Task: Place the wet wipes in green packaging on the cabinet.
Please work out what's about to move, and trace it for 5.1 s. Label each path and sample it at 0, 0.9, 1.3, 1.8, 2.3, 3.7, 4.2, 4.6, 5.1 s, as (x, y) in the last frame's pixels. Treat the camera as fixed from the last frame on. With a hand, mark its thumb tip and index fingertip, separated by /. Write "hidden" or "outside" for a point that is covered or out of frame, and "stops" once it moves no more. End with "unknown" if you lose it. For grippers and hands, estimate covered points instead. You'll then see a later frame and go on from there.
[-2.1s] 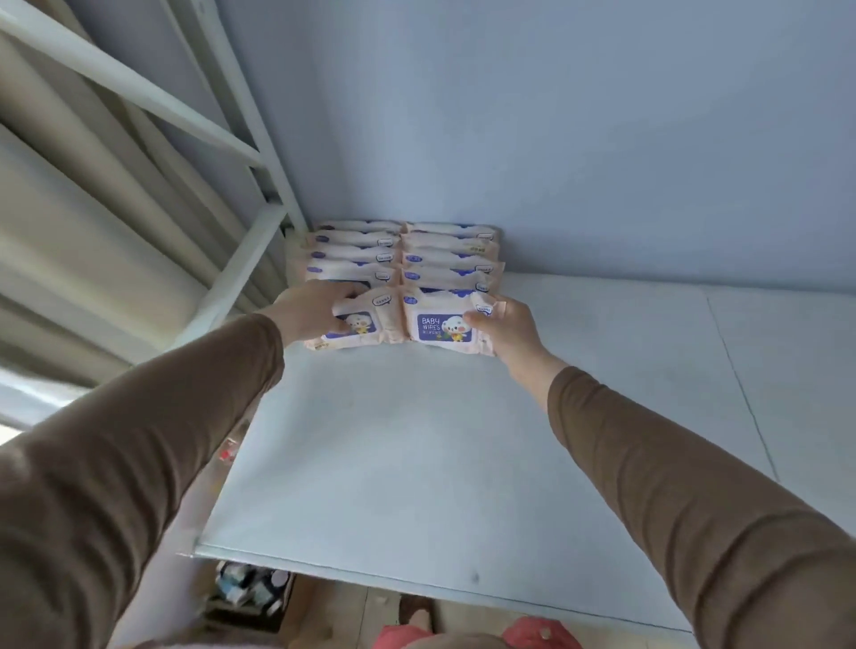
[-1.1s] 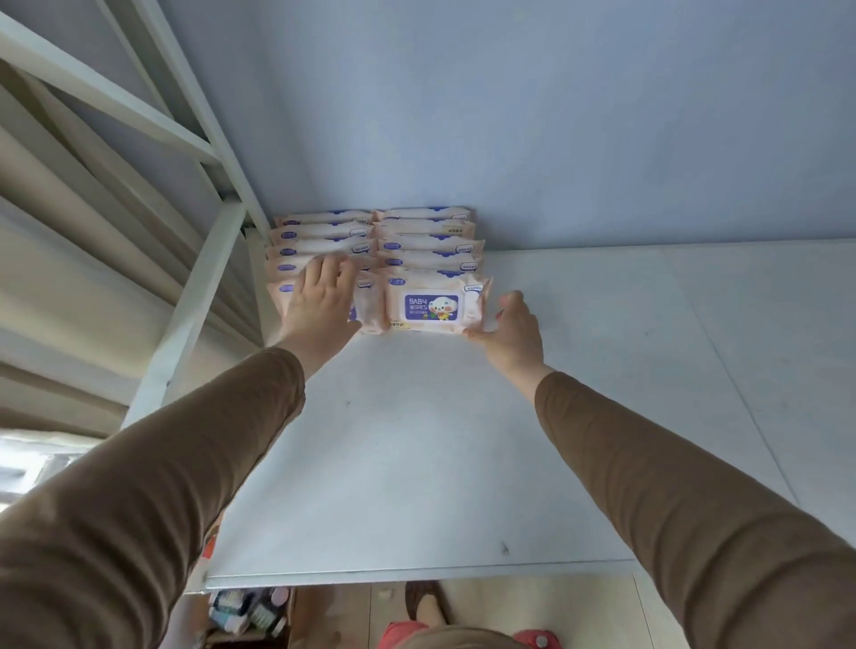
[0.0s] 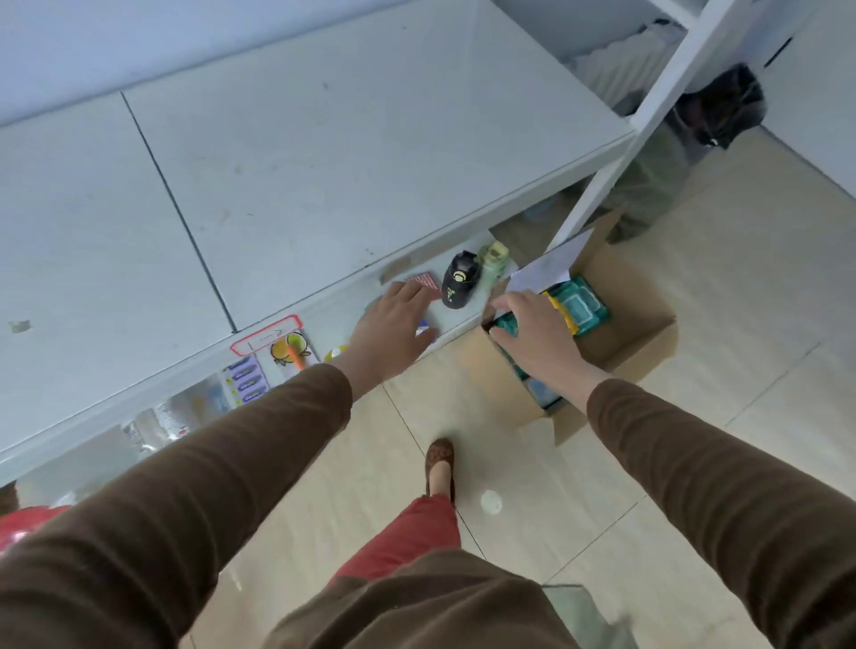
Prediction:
green wet wipes pack: (506, 329) (506, 329) (511, 353) (526, 352) (524, 326) outside outside outside outside
green wet wipes pack: hidden (545, 321) (527, 334) (543, 328) (579, 279) (2, 80) (4, 82) (16, 85) (14, 83)
left hand: (434, 331)/(435, 297) (521, 341)/(527, 328) (513, 349)/(519, 336) (515, 349)/(527, 344) (527, 338)/(505, 320) outside outside outside (19, 165)/outside
right hand: (495, 329)/(495, 309) (573, 342)/(573, 335) (533, 348)/(546, 344) (548, 344)/(552, 337) (586, 289)/(584, 272) (21, 84)/(15, 54) (25, 89)/(53, 64) (34, 86)/(73, 69) (143, 135)/(142, 102)

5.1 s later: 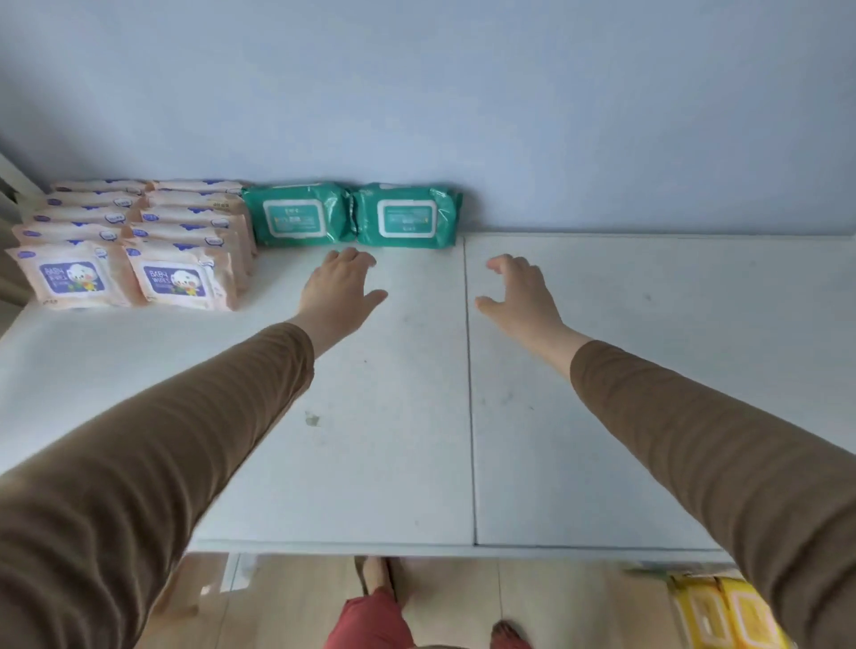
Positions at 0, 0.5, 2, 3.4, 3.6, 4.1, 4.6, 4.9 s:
green wet wipes pack: (808, 629) (808, 629) (831, 636) outside outside outside (350, 388) (312, 275)
green wet wipes pack: (835, 625) (835, 625) (835, 625) outside outside outside (492, 350) (424, 260)
left hand: (383, 290)/(369, 262) (619, 502)/(602, 452) (806, 635)/(825, 622) outside outside outside (339, 389)/(330, 349) (321, 289)/(308, 260)
right hand: (481, 299)/(492, 269) (735, 506)/(725, 462) outside outside outside outside (501, 360)/(515, 336) (429, 265)/(443, 240)

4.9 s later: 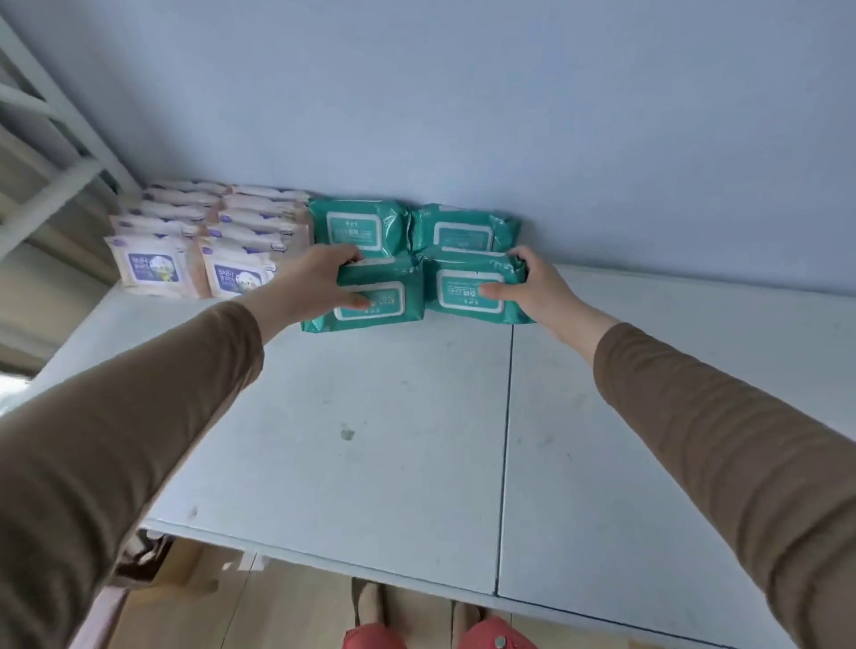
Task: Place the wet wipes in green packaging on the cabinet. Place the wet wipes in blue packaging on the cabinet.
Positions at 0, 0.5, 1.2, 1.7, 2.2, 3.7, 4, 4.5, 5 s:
green wet wipes pack: (365, 296) (364, 261) (352, 253) stops
green wet wipes pack: (475, 288) (458, 258) (465, 260) stops
left hand: (372, 306)/(363, 277) (358, 257)/(358, 227) (378, 270)/(381, 229) (646, 553)/(657, 504) outside outside outside outside outside
right hand: (479, 294)/(496, 269) (470, 262)/(507, 246) (488, 291)/(528, 268) outside/(787, 605) outside outside outside outside outside

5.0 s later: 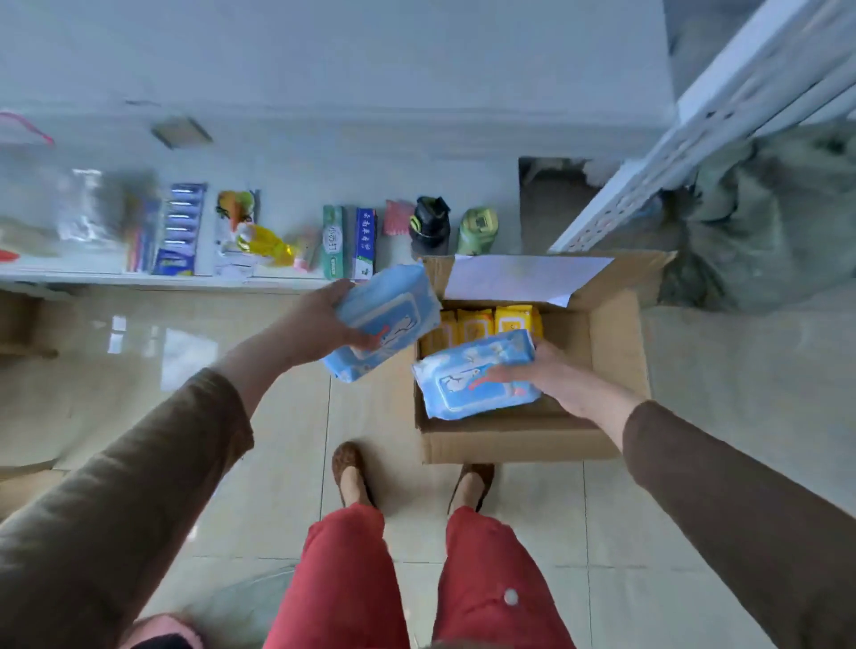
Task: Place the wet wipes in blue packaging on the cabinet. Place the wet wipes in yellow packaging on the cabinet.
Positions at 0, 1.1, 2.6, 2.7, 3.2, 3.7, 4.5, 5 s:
blue wet wipes pack: (384, 321) outside outside outside outside outside stops
blue wet wipes pack: (476, 376) outside outside outside outside outside stops
left hand: (378, 345)/(364, 307) outside outside outside outside outside (410, 335)/(426, 307) (448, 345)/(462, 330)
right hand: (484, 379)/(489, 351) outside outside outside outside outside (507, 356)/(521, 332) (520, 372)/(535, 365)

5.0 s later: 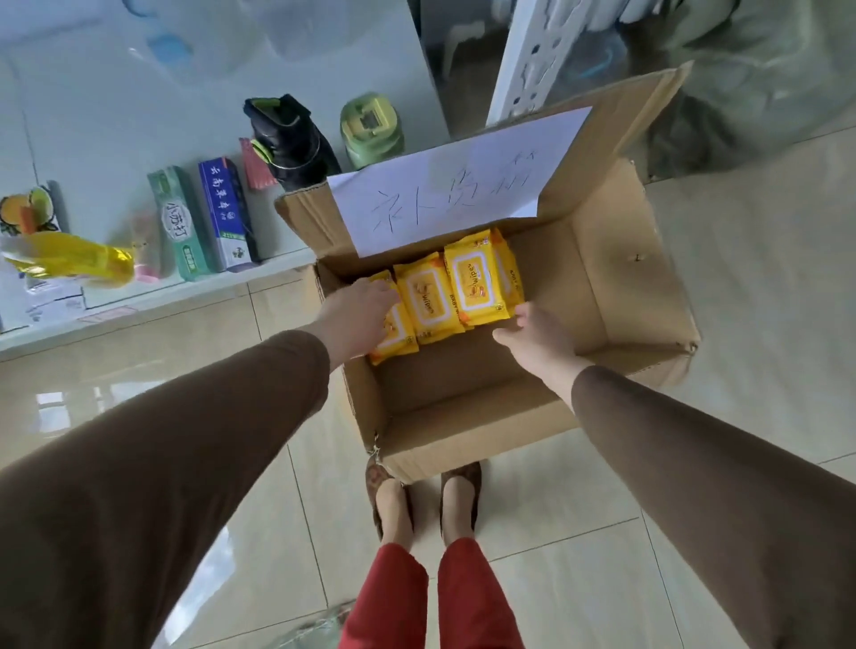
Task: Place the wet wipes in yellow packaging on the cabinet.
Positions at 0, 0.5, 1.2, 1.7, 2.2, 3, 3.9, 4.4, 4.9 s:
yellow wet wipes pack: (428, 297) (435, 309) (323, 341) hidden hidden outside outside stops
yellow wet wipes pack: (475, 278) (475, 275) (452, 298) hidden hidden outside outside stops
left hand: (383, 323)/(398, 295) (423, 293)/(452, 268) (281, 374)/(284, 304) unknown
right hand: (497, 330)/(516, 312) (467, 295)/(500, 286) (460, 352)/(477, 311) unknown

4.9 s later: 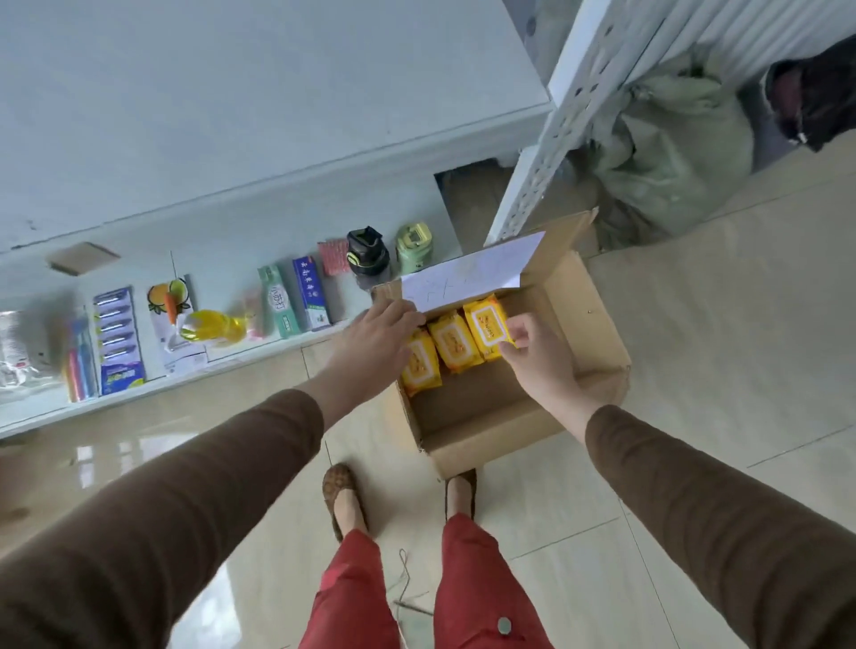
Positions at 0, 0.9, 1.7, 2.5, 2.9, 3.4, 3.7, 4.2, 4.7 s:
yellow wet wipes pack: (417, 361) (421, 363) (406, 355) outside outside outside outside outside outside
yellow wet wipes pack: (490, 327) (486, 326) (499, 334) outside outside outside outside stops
left hand: (406, 350)/(420, 321) (421, 357)/(431, 352) (391, 371)/(392, 330) outside outside outside outside outside (309, 254)/(320, 211)
right hand: (501, 344)/(506, 329) (481, 340)/(505, 334) (508, 355)/(515, 338) outside outside outside outside outside (423, 254)/(422, 237)

